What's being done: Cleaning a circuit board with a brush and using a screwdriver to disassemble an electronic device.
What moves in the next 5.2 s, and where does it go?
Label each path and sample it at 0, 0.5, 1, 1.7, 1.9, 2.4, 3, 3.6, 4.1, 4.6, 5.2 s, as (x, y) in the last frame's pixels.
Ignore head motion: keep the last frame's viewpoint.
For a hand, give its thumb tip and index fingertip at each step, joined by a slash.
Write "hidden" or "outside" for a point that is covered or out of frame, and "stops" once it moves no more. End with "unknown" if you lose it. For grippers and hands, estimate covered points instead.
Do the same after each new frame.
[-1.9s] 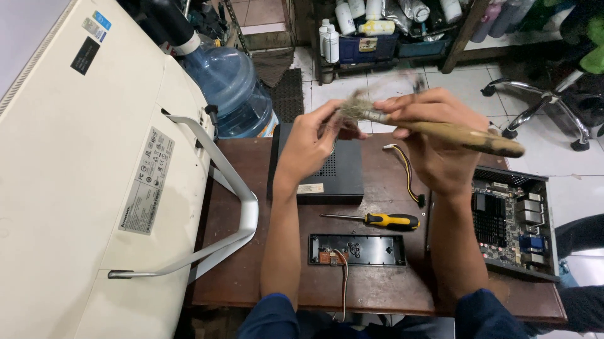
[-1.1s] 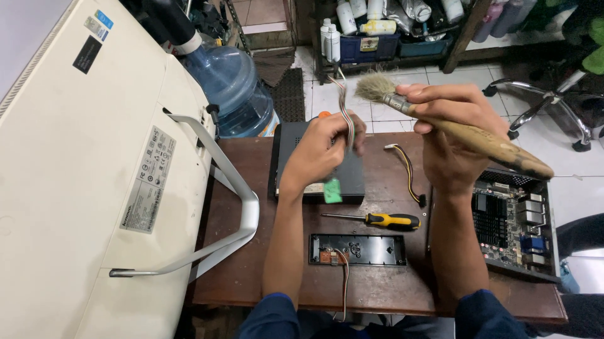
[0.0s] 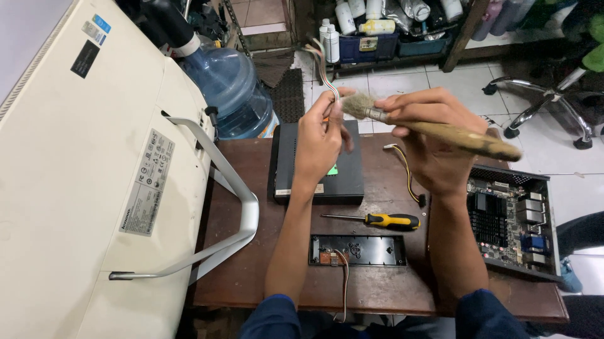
wooden-handled paintbrush: (432, 129) (440, 124) (450, 124) (477, 106) (463, 102) (462, 112) (454, 123) (463, 123) (468, 134) (465, 132) (478, 129)
small green and orange circuit board with wires: (332, 169) hidden hidden (348, 155) (334, 151) (299, 141) hidden hidden (324, 201) (331, 206) (327, 198)
left hand: (341, 101)/(356, 96) (359, 119)/(374, 98) (368, 115)/(372, 112) (359, 115)/(357, 128) (353, 114)/(357, 123) (361, 113)/(373, 99) (352, 115)/(359, 120) (342, 121)/(361, 113) (353, 113)/(353, 86) (350, 108)/(354, 92) (345, 109)/(355, 103)
right hand: (391, 121)/(392, 118) (404, 111)/(404, 112) (413, 114)/(413, 108) (437, 96)/(437, 95) (423, 105)/(422, 100) (424, 104)/(426, 103) (416, 114)/(415, 113) (425, 113)/(422, 111) (426, 120)/(428, 115) (424, 114)/(421, 118) (436, 118)/(434, 112)

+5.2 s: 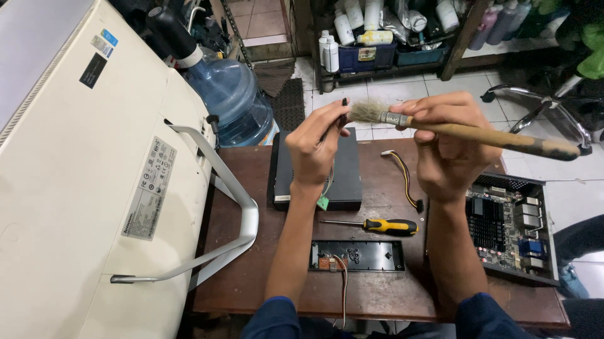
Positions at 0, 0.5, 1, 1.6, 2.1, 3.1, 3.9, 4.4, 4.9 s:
wooden-handled paintbrush: (462, 132) (452, 133) (433, 114) (437, 114) (444, 118) (460, 132) (456, 134) (425, 127) (447, 127)
small green and orange circuit board with wires: (323, 202) (326, 190) (345, 173) (345, 166) (333, 170) (330, 180) (344, 191) (344, 178) (343, 189)
left hand: (339, 115)/(349, 110) (345, 120)/(347, 118) (340, 119)/(339, 125) (340, 128)/(359, 113) (348, 122)/(360, 125) (349, 132)/(365, 126) (351, 125)/(365, 111) (353, 130)/(366, 111) (350, 120)/(360, 108)
right hand: (422, 122)/(421, 116) (410, 121)/(410, 119) (398, 111)/(396, 113) (401, 107)/(400, 113) (401, 117)/(400, 111) (418, 120)/(418, 120) (415, 127)/(415, 121) (391, 129)/(390, 129) (408, 124)/(408, 119)

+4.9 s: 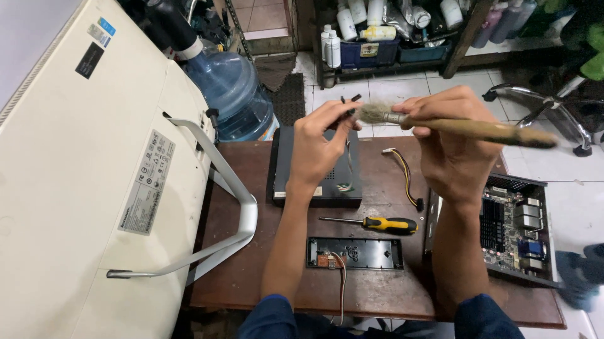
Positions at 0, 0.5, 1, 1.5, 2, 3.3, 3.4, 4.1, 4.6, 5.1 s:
wooden-handled paintbrush: (455, 126) (438, 134) (428, 139) (453, 141) (434, 134) (458, 137) (440, 140) (490, 131) (467, 131) (444, 123)
small green and orange circuit board with wires: (344, 186) (341, 182) (342, 180) (340, 179) (352, 181) (358, 187) (354, 183) (364, 185) (351, 176) (363, 177)
left hand: (354, 116)/(364, 105) (352, 122)/(367, 105) (354, 121)/(364, 114) (356, 123)/(363, 116) (350, 112)/(357, 106) (345, 121)/(358, 109) (344, 128)/(362, 104) (361, 119)/(365, 93) (350, 111)/(350, 107) (354, 113)/(353, 106)
right hand: (414, 122)/(414, 116) (398, 130)/(396, 123) (390, 128)/(390, 128) (416, 126)/(419, 121) (394, 132)/(393, 126) (417, 123)/(418, 123) (396, 144)/(394, 131) (445, 117)/(447, 116) (420, 129)/(418, 122) (408, 118)/(404, 119)

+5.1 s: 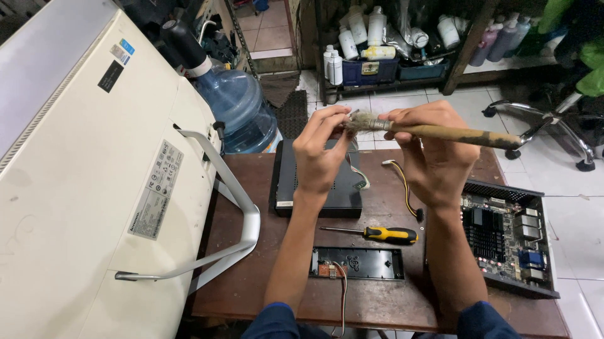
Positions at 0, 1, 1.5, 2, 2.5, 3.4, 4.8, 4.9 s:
wooden-handled paintbrush: (432, 131) (401, 140) (406, 144) (455, 140) (451, 135) (443, 132) (352, 147) (356, 147)
small green and orange circuit board with wires: (361, 185) (364, 183) (349, 178) (360, 175) (338, 194) (342, 174) (356, 187) (349, 196)
left hand: (352, 124)/(351, 118) (357, 126)/(359, 112) (353, 124)/(356, 108) (352, 122)/(353, 110) (349, 123)/(354, 114) (348, 125)/(347, 104) (292, 114)/(293, 103) (296, 113)/(297, 104)
right hand: (399, 126)/(396, 128) (374, 140)/(372, 142) (375, 145)/(373, 148) (407, 138)/(404, 137) (416, 128)/(416, 123) (405, 124)/(405, 126) (343, 167)/(351, 155) (343, 169)/(350, 144)

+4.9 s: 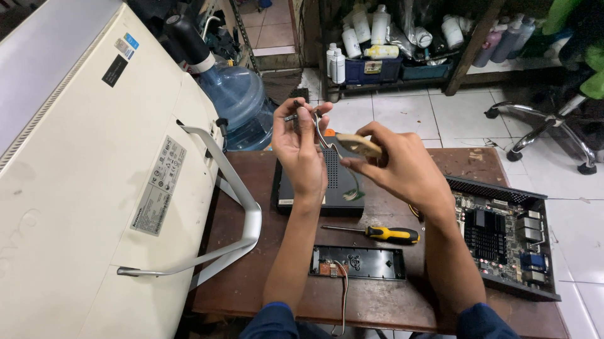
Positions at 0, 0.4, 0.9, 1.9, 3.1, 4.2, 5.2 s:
wooden-handled paintbrush: (361, 146) (362, 151) (418, 136) (422, 147) (417, 168) (431, 150) (425, 149)
small green and orange circuit board with wires: (353, 195) (375, 198) (378, 175) (349, 151) (336, 141) (349, 120) (356, 122)
left hand: (301, 110)/(302, 101) (320, 108)/(316, 93) (383, 162)/(381, 158) (355, 131)/(361, 144) (320, 109)/(301, 87) (342, 124)/(289, 76) (344, 123)/(352, 103)
right hand: (347, 167)/(355, 143) (360, 167)/(360, 169) (379, 126)/(375, 132) (392, 154)/(376, 132) (383, 175)/(367, 165) (396, 153)/(380, 138) (391, 154)/(375, 145)

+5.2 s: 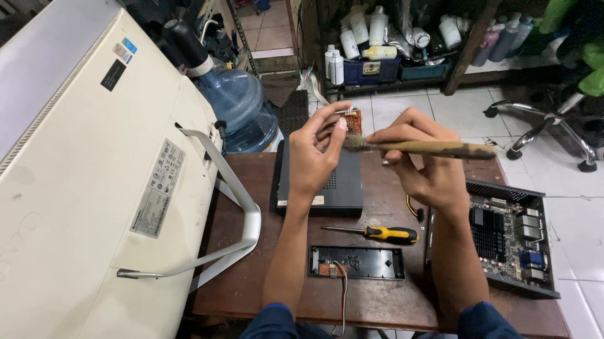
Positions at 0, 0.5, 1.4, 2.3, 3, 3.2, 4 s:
wooden-handled paintbrush: (419, 147) (438, 150) (436, 148) (433, 158) (443, 154) (443, 153) (451, 155)
small green and orange circuit board with wires: (352, 121) (350, 120) (354, 118) (340, 117) (345, 122) stops
left hand: (340, 123)/(347, 102) (337, 121)/(347, 104) (342, 120)/(349, 102) (328, 116)/(341, 93) (343, 126)/(349, 103) (340, 124)/(347, 105) (346, 131)/(349, 114)
right hand: (386, 152)/(370, 143) (404, 154)/(383, 137) (403, 153)/(383, 141) (397, 160)/(378, 138) (414, 161)/(395, 131) (411, 155)/(397, 124) (419, 151)/(408, 124)

